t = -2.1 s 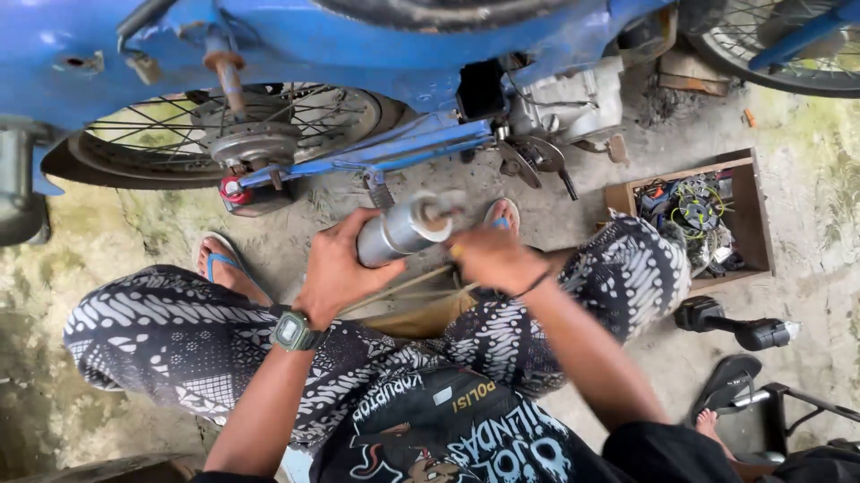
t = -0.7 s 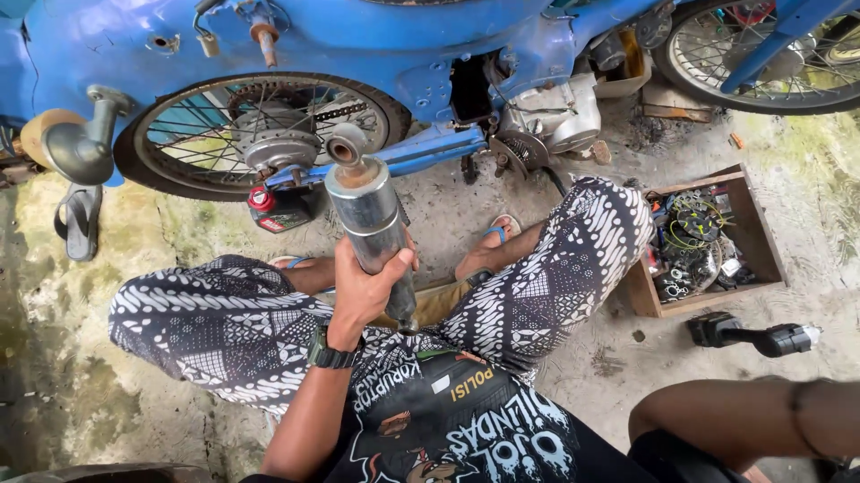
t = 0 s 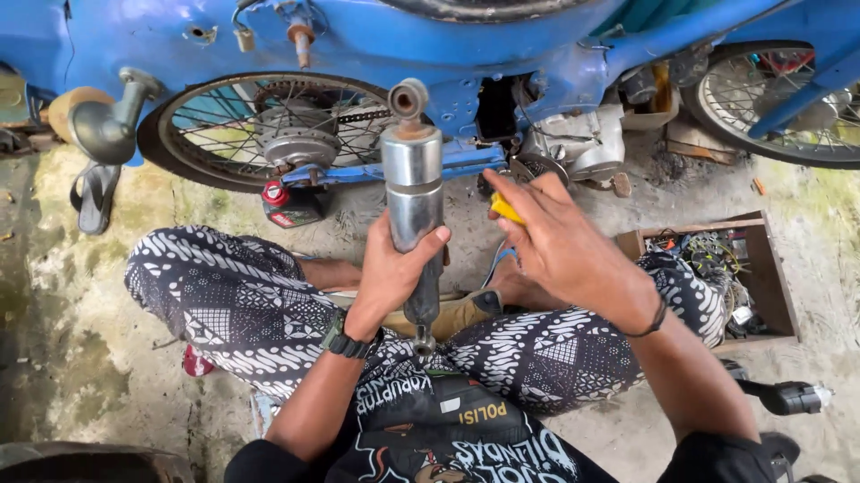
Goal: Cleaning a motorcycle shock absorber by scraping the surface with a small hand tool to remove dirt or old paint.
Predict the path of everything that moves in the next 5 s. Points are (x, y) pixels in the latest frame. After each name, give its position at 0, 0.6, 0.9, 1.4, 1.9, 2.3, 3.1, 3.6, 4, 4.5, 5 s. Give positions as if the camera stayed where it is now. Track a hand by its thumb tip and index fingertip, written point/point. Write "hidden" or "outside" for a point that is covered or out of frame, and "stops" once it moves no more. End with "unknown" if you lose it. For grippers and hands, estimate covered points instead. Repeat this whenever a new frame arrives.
silver metal shock absorber: (417, 221) (420, 210) (422, 209) (334, 175) (291, 195) (269, 224) (382, 287) (375, 271) (356, 297) (363, 293) (380, 285)
yellow utility knife: (508, 209) (502, 165) (500, 166) (527, 179) (521, 223) (498, 218) (496, 158) (445, 116) (427, 224) (409, 207) (439, 221)
left hand: (453, 229)/(437, 239) (452, 234)/(430, 199) (455, 235)/(434, 199) (369, 181)/(368, 156) (218, 191)/(254, 156) (207, 253)/(250, 193) (379, 295)/(364, 251) (404, 264)/(402, 246) (377, 279)/(378, 245) (386, 274)/(387, 259) (407, 261)/(401, 249)
right hand: (502, 225)/(487, 178) (491, 171)/(473, 133) (478, 177)/(485, 145) (497, 182)/(496, 164) (517, 217)/(501, 204) (499, 203)/(489, 190) (472, 148)/(465, 111) (423, 141)/(411, 106) (406, 234)/(412, 211) (401, 215)/(399, 201) (430, 226)/(424, 209)

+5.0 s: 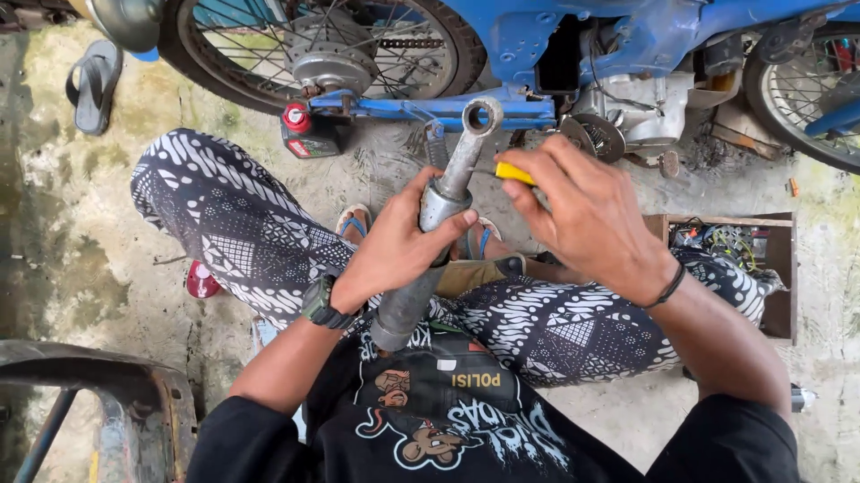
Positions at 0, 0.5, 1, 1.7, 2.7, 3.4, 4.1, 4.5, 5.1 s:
silver metal shock absorber: (433, 235) (438, 242) (434, 243) (432, 240) (436, 244) (429, 250) stops
yellow utility knife: (516, 173) (502, 191) (496, 189) (495, 189) (484, 215) (497, 200) (470, 223) (488, 202) (487, 208)
left hand: (467, 213)/(459, 198) (468, 227)/(459, 202) (465, 233)/(454, 208) (462, 227)/(454, 207) (471, 238)/(457, 218) (466, 245)/(450, 223) (462, 243)/(443, 220) stops
right hand: (506, 178)/(499, 156) (498, 192)/(513, 189) (495, 201)/(509, 195) (494, 207)/(510, 201) (479, 225)/(510, 226) (482, 226)/(514, 225) (467, 235)/(501, 235) (474, 222)/(510, 228) (475, 220)/(512, 236)

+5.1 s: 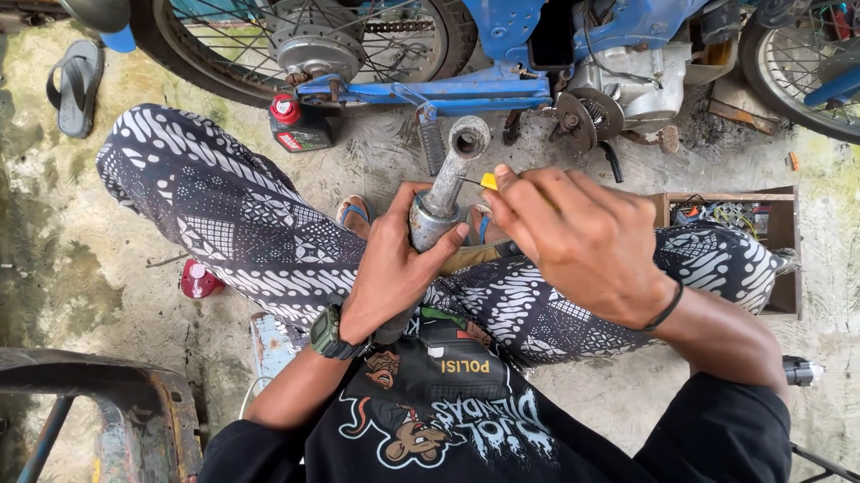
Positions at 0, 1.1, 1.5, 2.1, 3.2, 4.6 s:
yellow utility knife: (492, 182) (491, 180) (473, 204) (480, 201) (485, 206) (478, 205)
right hand: (479, 196)/(520, 212) (476, 196)/(517, 206) (468, 213)/(510, 220) (472, 209)/(512, 221) (468, 211)/(508, 220) (475, 209)/(509, 220)

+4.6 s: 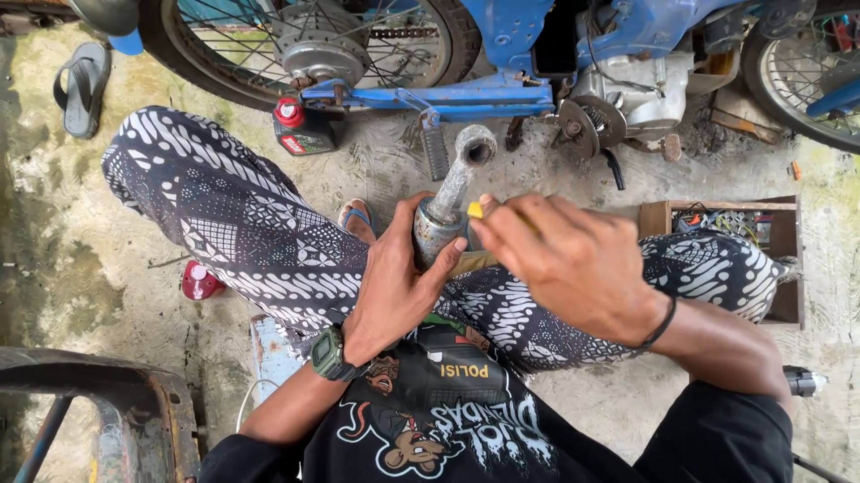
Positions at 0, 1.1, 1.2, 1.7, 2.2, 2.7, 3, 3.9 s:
yellow utility knife: (480, 211) (508, 197) (509, 195) (489, 207) (500, 194) (500, 193) (497, 192) (476, 219)
left hand: (460, 241)/(436, 203) (475, 244)/(431, 224) (474, 244)/(442, 218) (468, 242)/(450, 218) (470, 242)/(446, 219) (470, 240)/(443, 213) (468, 240)/(442, 215) (463, 246)/(438, 220)
right hand: (477, 215)/(510, 226) (500, 194)/(536, 221) (500, 196)/(533, 217) (477, 222)/(517, 238) (485, 208)/(525, 222) (482, 211)/(524, 224) (482, 210)/(521, 220) (470, 231)/(506, 229)

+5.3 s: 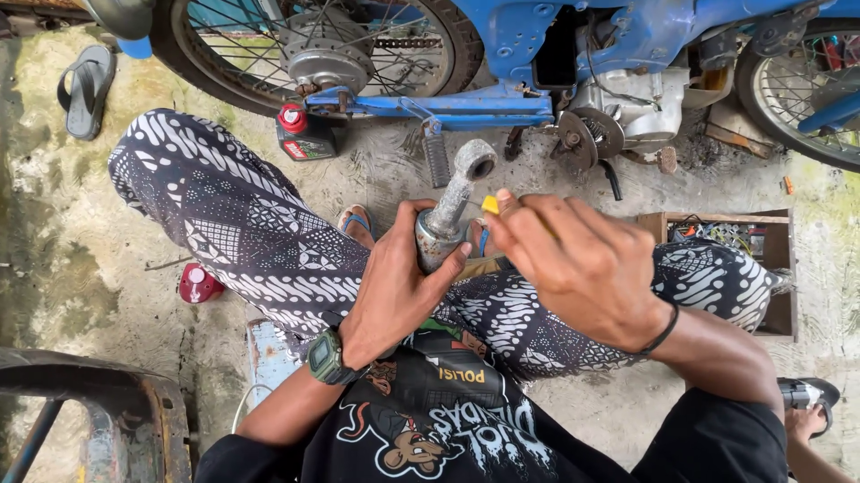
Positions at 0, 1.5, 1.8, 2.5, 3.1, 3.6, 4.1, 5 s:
yellow utility knife: (493, 205) (494, 201) (494, 199) (490, 214) (505, 211) (501, 211) (491, 214) (474, 228)
left hand: (466, 247)/(439, 220) (461, 248)/(436, 215) (455, 249)/(436, 213) (467, 259)/(439, 227) (466, 257)/(440, 222) (464, 253)/(438, 227) (461, 252)/(427, 243) (458, 249)/(431, 232)
right hand: (485, 212)/(515, 229) (476, 224)/(518, 235) (480, 215)/(515, 220) (480, 225)/(519, 235) (489, 228)/(532, 245) (482, 235)/(521, 245) (474, 236)/(514, 244) (469, 232)/(505, 240)

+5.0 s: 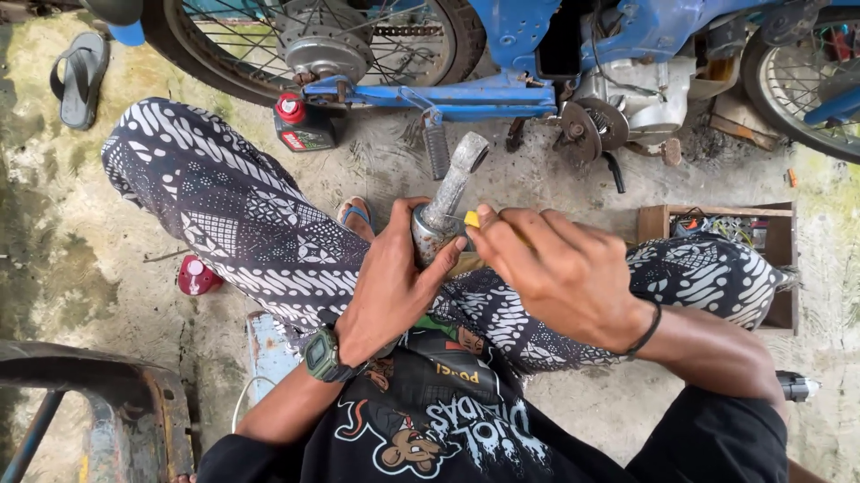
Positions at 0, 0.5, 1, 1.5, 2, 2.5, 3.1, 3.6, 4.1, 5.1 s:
silver metal shock absorber: (431, 237) (433, 234) (418, 241) (406, 234) (407, 241) (405, 233) (425, 171) (420, 206) (391, 281) (405, 271)
yellow utility knife: (476, 220) (476, 215) (477, 216) (474, 225) (479, 213) (463, 195) (571, 148) (540, 178) (490, 235) (474, 244)
left hand: (459, 242)/(432, 224) (461, 238)/(428, 228) (456, 223)/(429, 203) (437, 227)/(420, 201) (430, 234)/(424, 210) (436, 217)/(424, 196) (470, 184)/(445, 149) (463, 200)/(445, 181) (423, 270)/(434, 260) (433, 260)/(457, 235)
right hand: (471, 225)/(507, 232) (471, 222)/(510, 233) (482, 245)/(465, 211) (464, 240)/(453, 218) (467, 244)/(465, 223) (466, 216)/(462, 199) (552, 160)/(577, 131) (532, 186)/(535, 159) (486, 236)/(479, 216) (494, 259)/(487, 235)

